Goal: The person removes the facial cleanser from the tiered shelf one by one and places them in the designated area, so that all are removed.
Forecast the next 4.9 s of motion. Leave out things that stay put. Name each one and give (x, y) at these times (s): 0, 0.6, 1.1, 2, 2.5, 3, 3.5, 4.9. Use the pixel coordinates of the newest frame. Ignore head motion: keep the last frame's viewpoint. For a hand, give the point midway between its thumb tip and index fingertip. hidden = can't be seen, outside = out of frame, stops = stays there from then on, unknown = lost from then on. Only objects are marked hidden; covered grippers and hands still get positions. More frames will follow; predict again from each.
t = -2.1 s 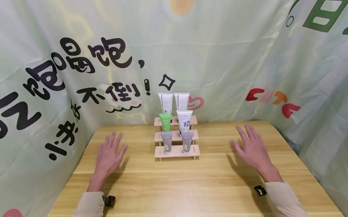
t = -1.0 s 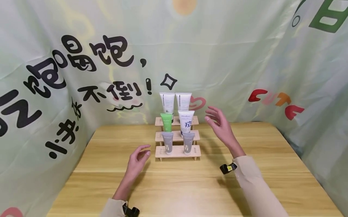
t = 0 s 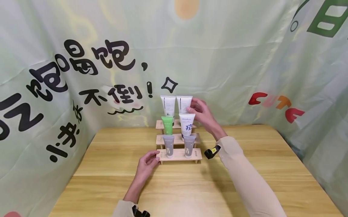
white tube with dark green cap: (184, 108) (188, 108) (203, 108) (214, 127) (213, 136) (210, 141) (209, 142) (208, 143)
right hand: (191, 104) (194, 103) (210, 101) (222, 120) (220, 127) (216, 132) (214, 133) (212, 113)

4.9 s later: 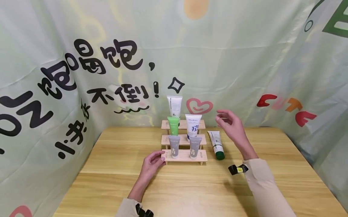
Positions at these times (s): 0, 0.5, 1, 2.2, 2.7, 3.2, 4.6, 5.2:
white tube with dark green cap: (175, 110) (175, 110) (175, 110) (178, 105) (195, 95) (212, 102) (233, 136) (233, 143)
right hand: (219, 115) (203, 102) (183, 99) (183, 98) (204, 85) (221, 89) (241, 121) (239, 130)

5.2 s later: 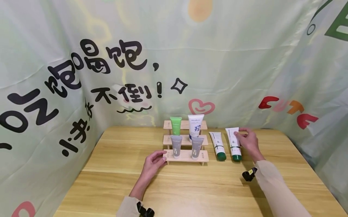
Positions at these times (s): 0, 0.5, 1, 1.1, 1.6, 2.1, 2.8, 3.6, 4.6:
white tube with blue band: (195, 128) (195, 128) (195, 128) (195, 128) (195, 128) (195, 128) (195, 128) (195, 127) (209, 127)
right hand: (241, 131) (239, 134) (240, 135) (240, 136) (241, 131) (235, 126) (218, 124) (200, 124) (215, 123)

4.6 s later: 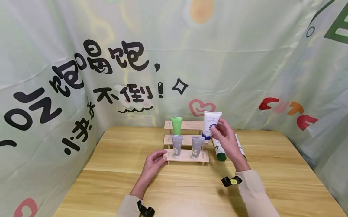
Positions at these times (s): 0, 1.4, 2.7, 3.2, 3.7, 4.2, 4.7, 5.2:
white tube with blue band: (209, 127) (258, 135) (252, 145) stops
right hand: (215, 123) (266, 132) (260, 142) (264, 140) (256, 131) (233, 132) (213, 130) (189, 118)

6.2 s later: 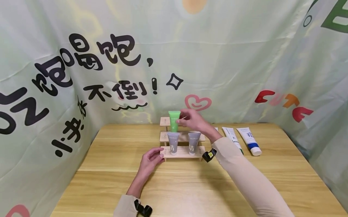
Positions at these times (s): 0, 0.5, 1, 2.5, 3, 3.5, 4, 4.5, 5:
green tube with white cap: (175, 122) (187, 110) (205, 111) (226, 156) (224, 172) (225, 177) (226, 177) (233, 172) (233, 172)
right hand: (179, 121) (191, 104) (210, 103) (232, 145) (228, 159) (228, 164) (229, 167) (226, 155) (212, 140)

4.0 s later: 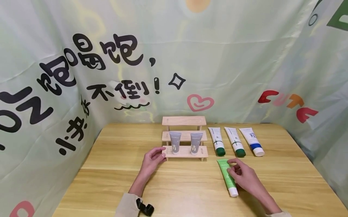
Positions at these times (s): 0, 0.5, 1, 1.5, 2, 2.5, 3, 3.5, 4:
green tube with white cap: (228, 177) (236, 177) stops
gray tube with white cap: (195, 143) (195, 143) (195, 143) (195, 143) (195, 143) (195, 144) (206, 144) (218, 146) (230, 149)
right hand: (231, 168) (228, 155) (214, 140) (202, 137) (199, 141) (200, 142) (210, 141) (223, 142) (235, 146)

